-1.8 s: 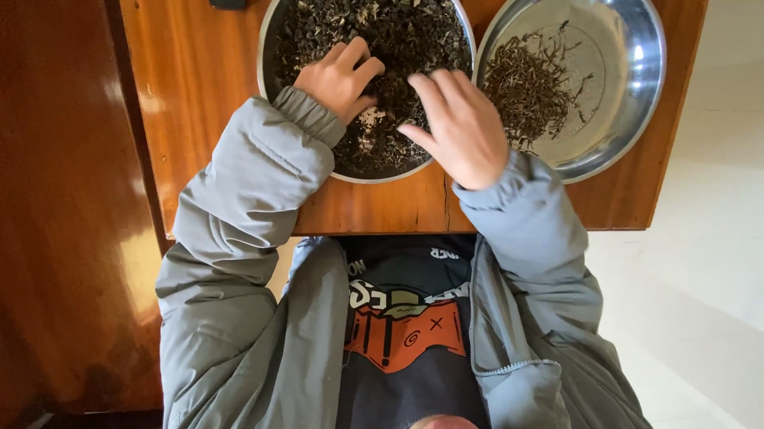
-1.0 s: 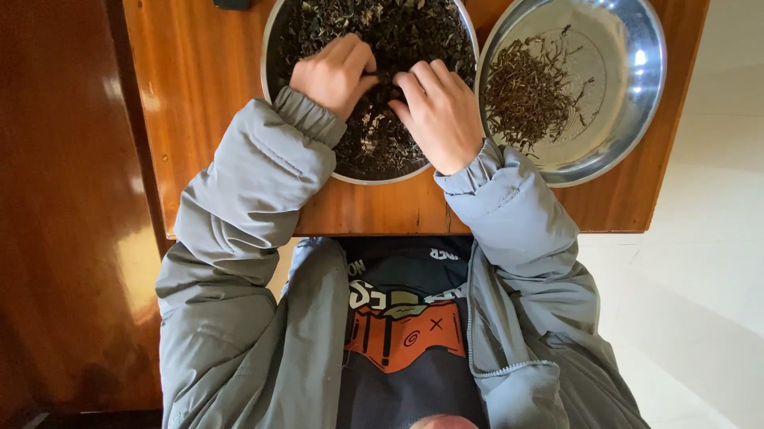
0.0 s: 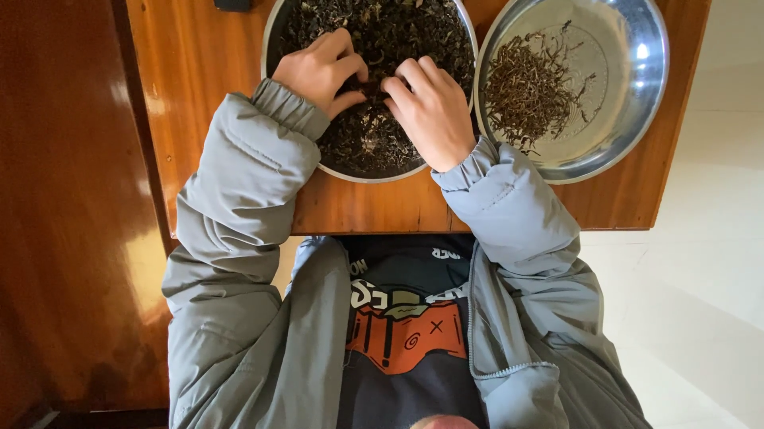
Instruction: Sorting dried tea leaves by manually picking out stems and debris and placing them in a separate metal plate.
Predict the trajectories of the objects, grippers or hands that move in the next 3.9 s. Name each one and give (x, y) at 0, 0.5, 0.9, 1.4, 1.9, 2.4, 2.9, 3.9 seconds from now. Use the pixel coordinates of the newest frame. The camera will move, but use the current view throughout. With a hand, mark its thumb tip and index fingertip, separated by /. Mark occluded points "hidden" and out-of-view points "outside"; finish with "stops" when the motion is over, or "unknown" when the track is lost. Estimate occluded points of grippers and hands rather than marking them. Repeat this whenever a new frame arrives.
left hand: (363, 94)/(359, 75) (363, 78)/(355, 80) (376, 77)/(355, 82) (357, 97)/(350, 85) (345, 158)/(341, 100) (342, 92)/(343, 77) (350, 57)/(354, 24) (345, 65)/(347, 82)
right hand: (389, 98)/(395, 85) (391, 96)/(397, 90) (392, 128)/(395, 120) (447, 160)/(450, 147) (473, 158)/(478, 148) (477, 156)/(484, 149) (486, 148)/(497, 143) (477, 141)/(490, 135)

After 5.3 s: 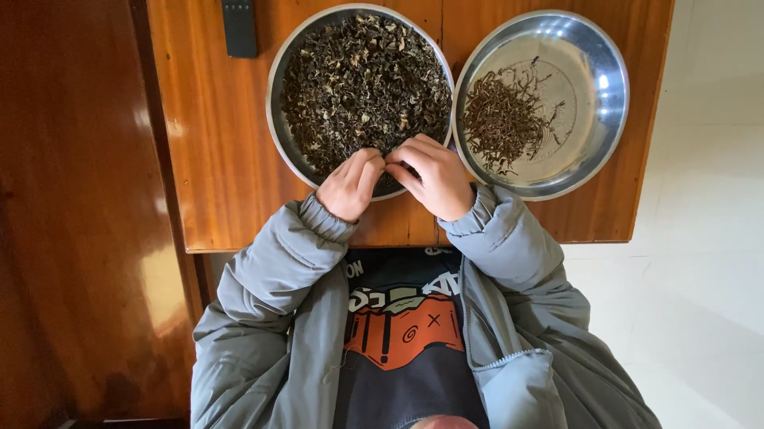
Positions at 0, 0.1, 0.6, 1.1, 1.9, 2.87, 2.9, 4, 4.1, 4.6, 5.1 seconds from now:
left hand: (382, 163)/(381, 161) (381, 162)/(381, 161) (382, 165)/(380, 165) (380, 167)/(379, 172) (360, 118)/(341, 118) (375, 89)/(376, 96) (375, 87)/(375, 97) (394, 138)/(385, 136) (394, 143)/(391, 146) (392, 125)/(398, 128) (364, 87)/(371, 101)
right hand: (388, 160)/(391, 163) (388, 160)/(390, 164) (387, 161)/(389, 161) (388, 165)/(387, 165) (548, 122)/(548, 133) (544, 142)/(548, 149) (545, 142)/(548, 149) (427, 161)/(438, 151) (419, 158)/(421, 150) (462, 145)/(467, 148) (527, 133)/(536, 134)

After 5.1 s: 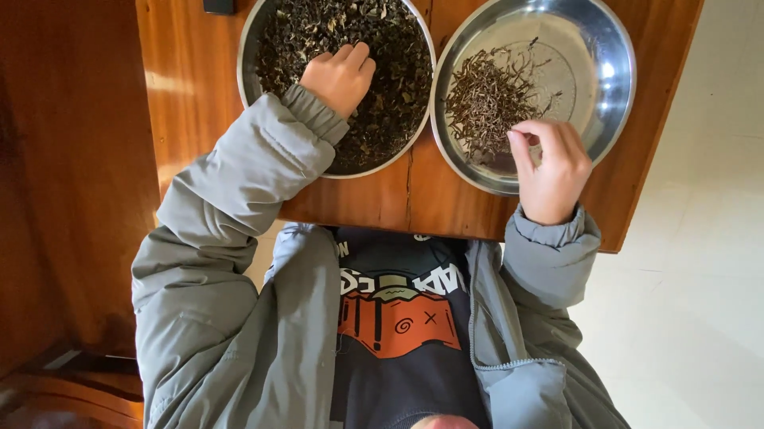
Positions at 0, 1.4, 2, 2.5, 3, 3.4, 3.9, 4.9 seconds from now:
dried tea stem: hidden hidden hidden (414, 136) (501, 118) (490, 121) (488, 123) (480, 126)
left hand: (354, 61)/(360, 76) (354, 80)/(361, 91) (355, 100)/(351, 87) (404, 145)/(407, 145) (340, 135)/(312, 85) (312, 94)/(334, 84) (315, 68)/(317, 55) (327, 81)/(317, 78)
right hand: (514, 125)/(522, 127) (474, 134)/(485, 131) (435, 135)/(442, 132) (405, 143)/(411, 149) (506, 112)/(511, 117) (498, 120)/(499, 122) (494, 121)/(497, 125) (483, 122)/(488, 124)

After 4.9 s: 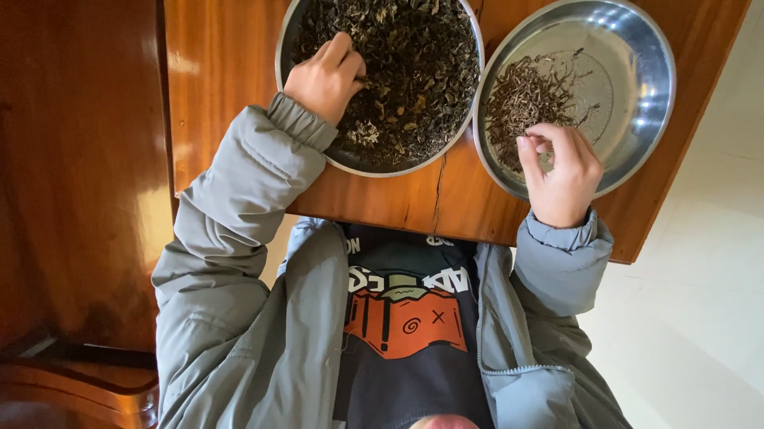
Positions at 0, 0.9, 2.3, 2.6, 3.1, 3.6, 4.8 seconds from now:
left hand: (361, 75)/(353, 72) (383, 100)/(376, 104) (390, 128)/(386, 129) (376, 139)/(393, 99) (366, 120)/(372, 91) (364, 82)/(388, 75) (377, 75)/(388, 58)
right hand: (526, 131)/(532, 133) (504, 139)/(511, 138) (540, 140)/(540, 146) (546, 142)/(551, 149) (542, 136)/(543, 146) (529, 133)/(533, 141) (528, 137)/(531, 143)

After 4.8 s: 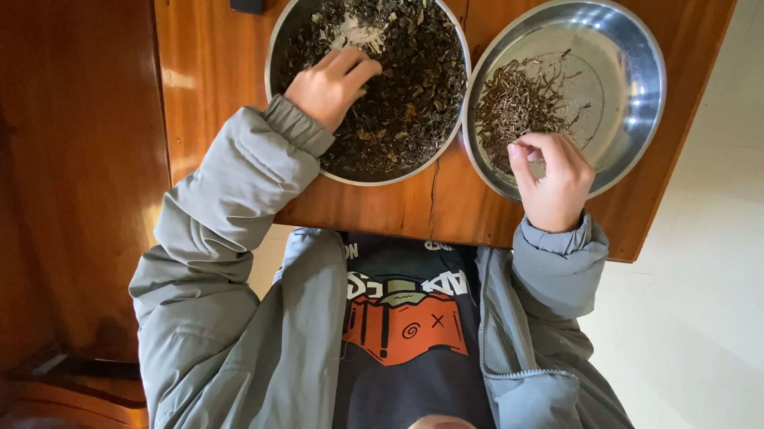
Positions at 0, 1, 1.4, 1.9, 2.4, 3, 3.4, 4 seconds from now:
left hand: (366, 83)/(375, 66) (343, 47)/(349, 33) (353, 61)/(339, 58) (360, 57)/(343, 54) stops
right hand: (517, 138)/(521, 145) (414, 75)/(419, 63) (378, 55)/(380, 37) (386, 52)/(391, 35) (385, 49)/(393, 37) (392, 65)/(377, 48) (437, 82)/(439, 78) (532, 123)/(544, 120)

